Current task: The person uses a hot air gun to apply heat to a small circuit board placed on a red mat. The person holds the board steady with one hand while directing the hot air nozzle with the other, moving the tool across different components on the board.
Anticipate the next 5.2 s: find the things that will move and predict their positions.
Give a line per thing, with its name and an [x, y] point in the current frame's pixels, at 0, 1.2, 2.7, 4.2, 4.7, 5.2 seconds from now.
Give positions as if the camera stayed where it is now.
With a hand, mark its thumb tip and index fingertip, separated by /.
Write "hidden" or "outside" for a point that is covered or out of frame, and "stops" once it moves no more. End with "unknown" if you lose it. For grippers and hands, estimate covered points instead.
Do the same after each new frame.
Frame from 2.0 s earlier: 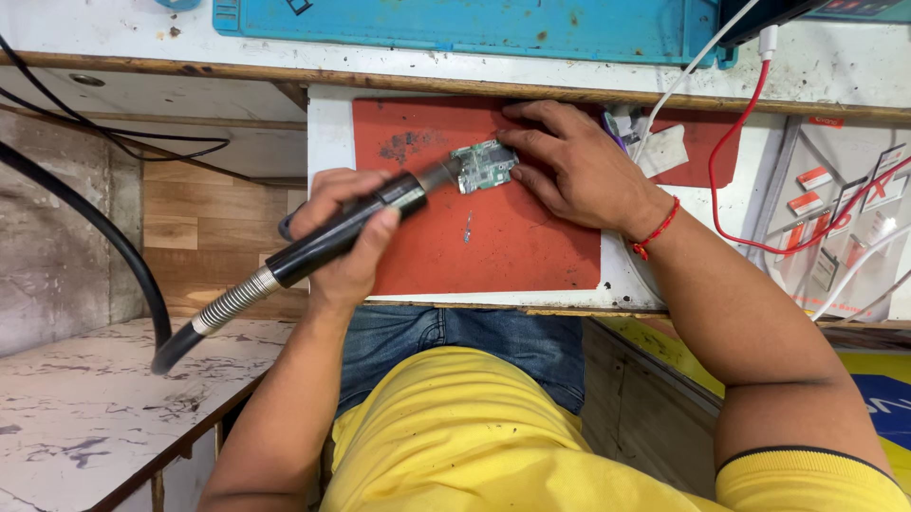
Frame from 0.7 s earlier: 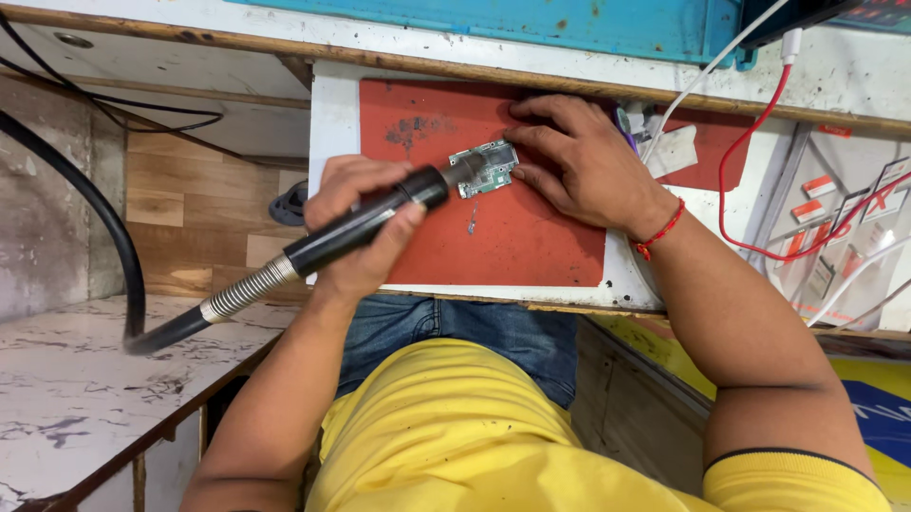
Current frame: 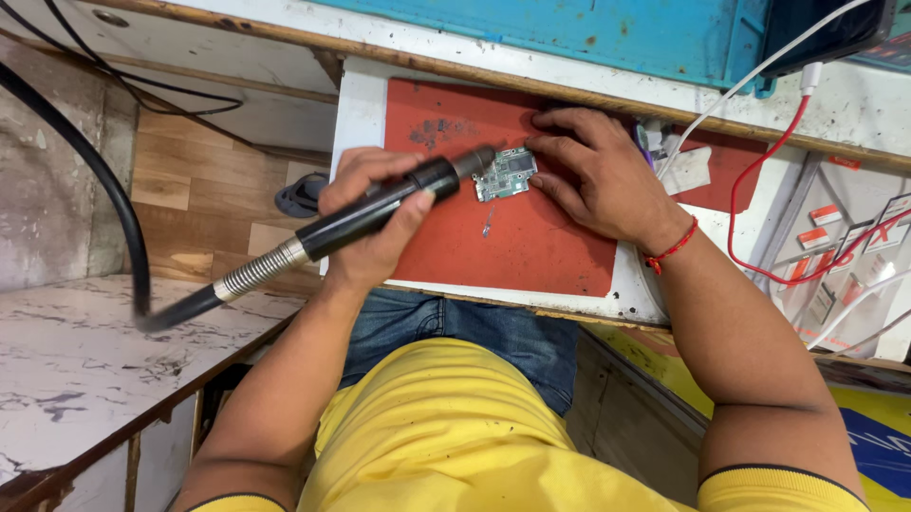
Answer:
black hot air gun: [377, 210] [386, 223] [399, 237] [374, 218] stops
left hand: [433, 192]/[416, 161] [441, 205]/[428, 175] [454, 235]/[443, 197] [418, 200]/[406, 178] [417, 199]/[406, 172] [421, 193]/[407, 171]

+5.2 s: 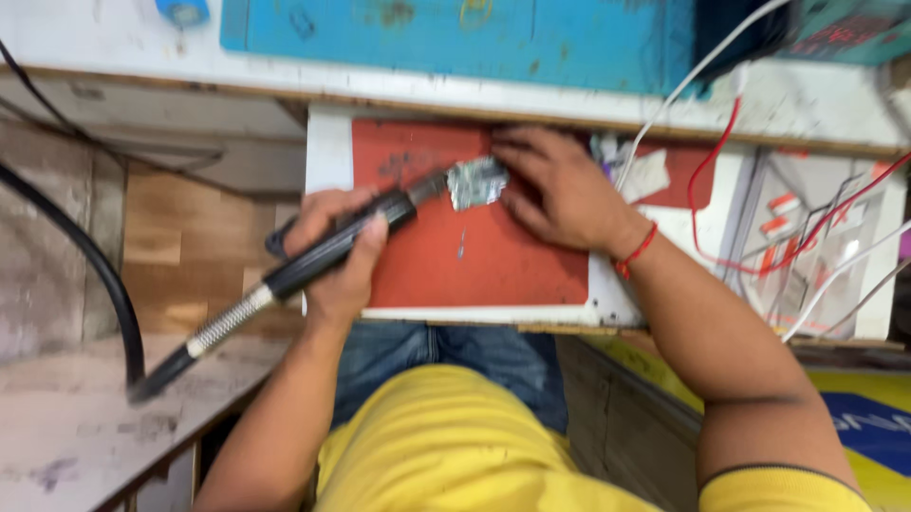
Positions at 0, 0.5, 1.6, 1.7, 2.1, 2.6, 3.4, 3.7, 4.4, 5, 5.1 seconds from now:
black hot air gun: [340, 246] [354, 244] [351, 240] [355, 246] [347, 238] [357, 247] [376, 258] [363, 242] [354, 249] [367, 248] [365, 250]
left hand: [381, 216]/[366, 197] [407, 227]/[387, 197] [402, 224]/[380, 191] [411, 238]/[394, 203] [401, 218]/[382, 189] [411, 237]/[392, 204] [429, 250]/[410, 214] [415, 227]/[395, 196] [408, 234]/[389, 205] [421, 238]/[404, 202] [421, 243]/[404, 210]
right hand: [509, 197]/[495, 146] [497, 186]/[484, 142] [497, 192]/[484, 155] [498, 191]/[486, 153] [498, 193]/[485, 153] [496, 191]/[483, 152] [491, 190]/[478, 150] [491, 189]/[478, 148] [502, 190]/[491, 152] stops

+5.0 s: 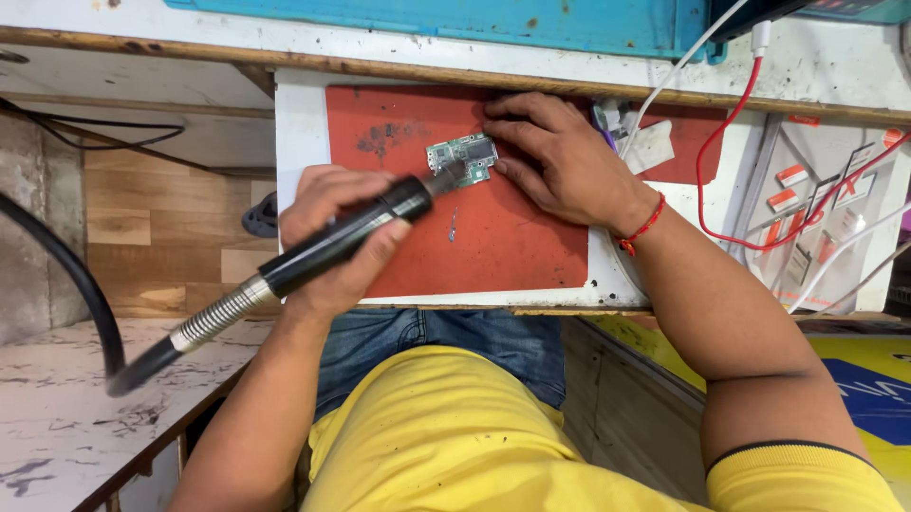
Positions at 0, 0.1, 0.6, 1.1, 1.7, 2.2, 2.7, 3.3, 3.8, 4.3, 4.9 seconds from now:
black hot air gun: [344, 238] [343, 241] [325, 232] [327, 225] [351, 249] [339, 248] [327, 223] [348, 248] stops
left hand: [407, 224]/[385, 184] [407, 231]/[386, 193] [384, 215]/[361, 176] [388, 202]/[362, 168] [417, 240]/[394, 198] [396, 234]/[374, 193] [383, 198]/[356, 165] [405, 236]/[387, 197] [402, 240]/[382, 201] [393, 233]/[373, 195] [402, 238]/[383, 197]

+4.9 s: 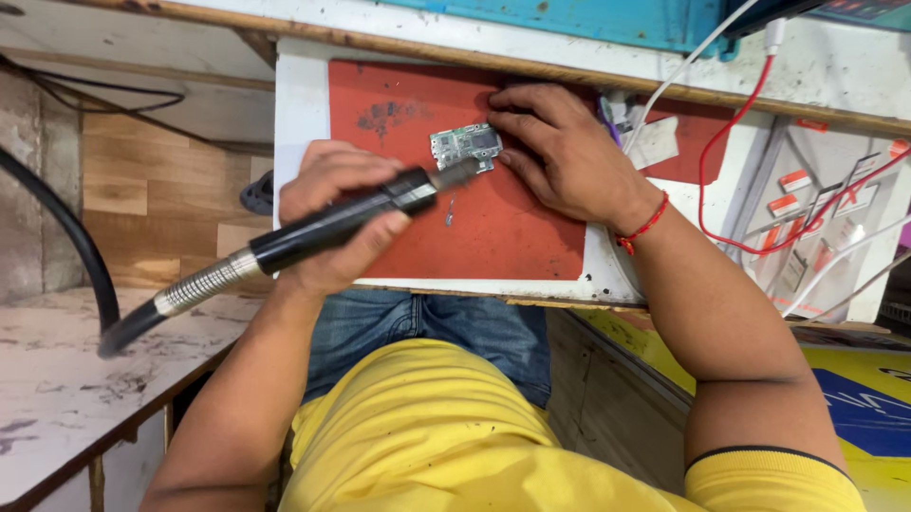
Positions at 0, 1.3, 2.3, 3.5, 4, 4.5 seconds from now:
black hot air gun: [343, 222] [337, 200] [356, 227] [334, 211] [324, 204] [324, 208]
left hand: [404, 218]/[387, 174] [396, 184]/[374, 147] [419, 224]/[403, 180] [390, 191]/[368, 161] [374, 182]/[358, 155] [382, 191]/[365, 158]

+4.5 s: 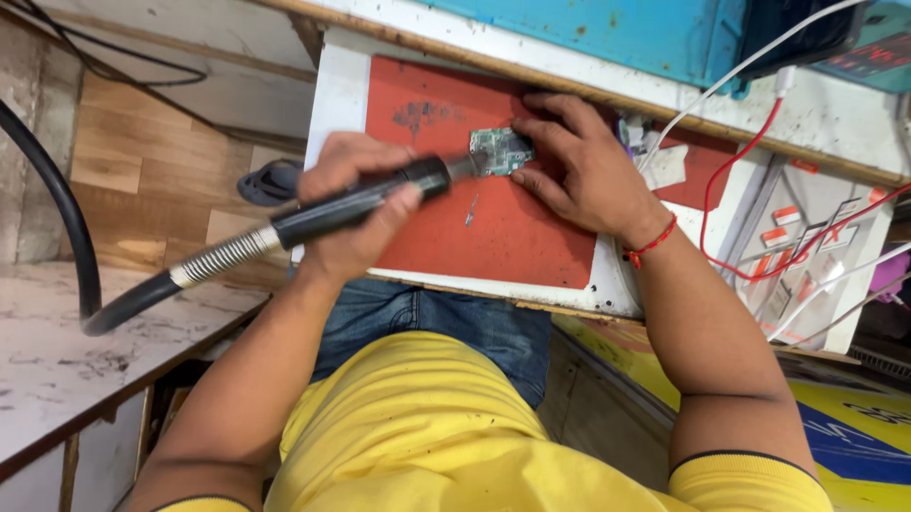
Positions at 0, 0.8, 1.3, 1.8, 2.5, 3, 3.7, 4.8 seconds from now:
black hot air gun: [360, 203] [360, 206] [376, 218] [389, 222] [385, 224] [380, 213] [363, 202] [379, 216]
left hand: [416, 192]/[403, 160] [414, 190]/[398, 159] [432, 216]/[419, 180] [445, 220]/[432, 181] [442, 217]/[426, 185] [435, 206]/[418, 172] [424, 181]/[401, 146] [439, 202]/[424, 164]
right hand: [518, 177]/[515, 120] [529, 158]/[514, 110] [523, 156]/[511, 109] [514, 172]/[505, 118] [523, 155]/[520, 113] [523, 155]/[514, 110] [530, 160]/[519, 120] [527, 167]/[515, 124]

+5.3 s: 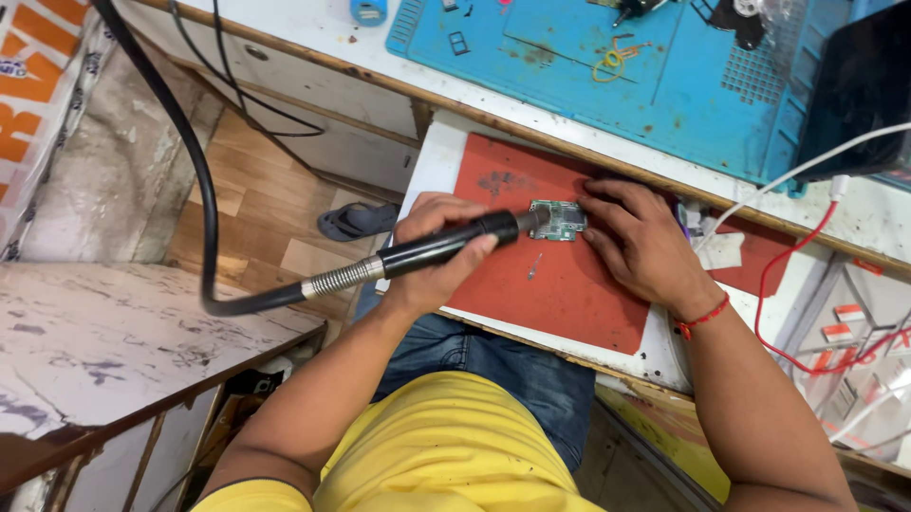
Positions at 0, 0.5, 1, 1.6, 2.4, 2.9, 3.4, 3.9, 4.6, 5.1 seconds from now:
black hot air gun: [447, 245] [451, 238] [451, 244] [465, 268] [453, 254] [449, 247] [450, 247] [453, 245] [450, 247] [456, 257]
left hand: [492, 243]/[480, 216] [494, 235]/[483, 207] [491, 238]/[479, 214] [512, 276]/[506, 243] [508, 245]/[497, 218] [501, 237]/[488, 211] [502, 239]/[490, 209] [505, 243]/[492, 209] [498, 244]/[486, 215] [508, 262]/[497, 236]

